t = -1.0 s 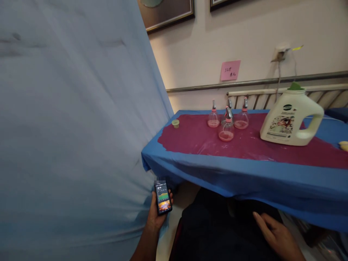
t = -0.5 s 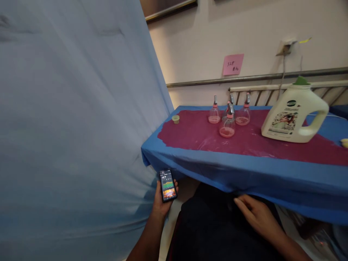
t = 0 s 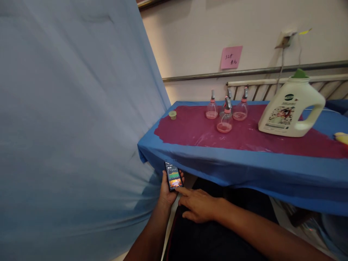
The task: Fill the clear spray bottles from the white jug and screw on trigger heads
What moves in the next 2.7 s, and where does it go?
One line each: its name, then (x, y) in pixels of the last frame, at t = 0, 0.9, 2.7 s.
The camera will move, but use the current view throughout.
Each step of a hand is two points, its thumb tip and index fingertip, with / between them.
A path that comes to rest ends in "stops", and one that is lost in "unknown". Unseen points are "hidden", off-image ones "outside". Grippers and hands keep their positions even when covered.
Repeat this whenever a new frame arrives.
black smartphone: (173, 176) (171, 183) (174, 189)
left hand: (166, 171)/(176, 170) (165, 178)/(174, 176) (170, 182)/(178, 181)
right hand: (183, 220)/(181, 210) (182, 226)/(178, 214) (181, 201)/(180, 200)

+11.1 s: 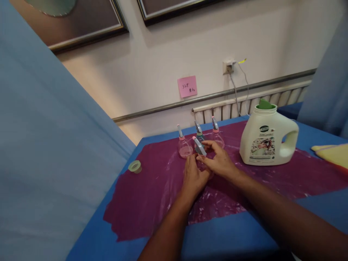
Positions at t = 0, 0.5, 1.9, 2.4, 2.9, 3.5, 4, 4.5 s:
clear pink spray bottle: (203, 167) (205, 165) (208, 165) (210, 166) (212, 164) (214, 166) (212, 166) hidden
grey and pink trigger head: (200, 146) (200, 149) (202, 149) (214, 125) (153, 186) (155, 203) (148, 202) (144, 198)
left hand: (208, 166)/(202, 157) (214, 168)/(205, 155) (216, 170)/(210, 153) (217, 171)/(207, 155) (216, 171)/(207, 153) (221, 175)/(210, 152) (219, 175)/(207, 153) unknown
right hand: (199, 157)/(201, 144) (203, 157)/(204, 142) (205, 156)/(207, 146) (214, 133)/(219, 121) (163, 182)/(153, 178) (161, 194)/(157, 196) (152, 196)/(150, 198) (212, 159)/(207, 147)

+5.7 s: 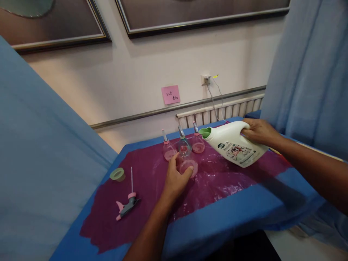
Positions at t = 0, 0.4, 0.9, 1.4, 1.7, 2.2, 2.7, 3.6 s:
clear pink spray bottle: (188, 165) (179, 161) (180, 152) (180, 151) (182, 149) (183, 149) (185, 148) (190, 146)
white jug with green spout: (237, 144) (234, 147) (231, 147) stops
left hand: (189, 167)/(179, 153) (182, 167)/(172, 151) (179, 162)/(177, 144) (175, 161)/(179, 145) (174, 159)/(181, 144) (172, 160)/(181, 144) (174, 154)/(182, 142) (178, 148)/(187, 140)
right hand: (240, 131)/(239, 131) (236, 133)/(236, 133) (231, 135)/(233, 135) (229, 134)/(231, 134) stops

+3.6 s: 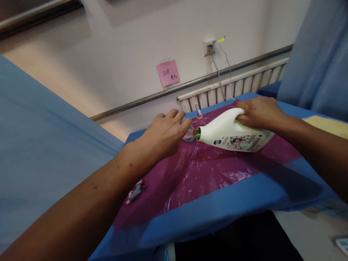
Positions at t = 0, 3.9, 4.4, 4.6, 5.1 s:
clear pink spray bottle: (190, 132) hidden (175, 168) (174, 168) (168, 168)
grey and pink trigger head: (136, 191) (136, 191) (122, 198) (134, 179) (174, 116)
white jug with green spout: (238, 131) (224, 125) stops

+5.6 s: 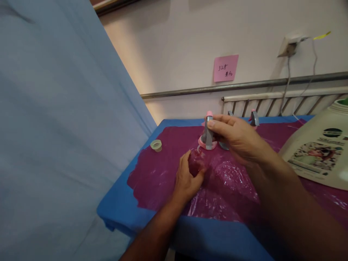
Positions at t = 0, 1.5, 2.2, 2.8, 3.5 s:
grey and pink trigger head: (209, 132) (195, 139) (195, 139) (194, 141) (193, 142)
right hand: (199, 124)/(204, 129) (196, 151)/(196, 138) (195, 153)/(192, 141) (196, 153)/(190, 140) (196, 156)/(191, 137)

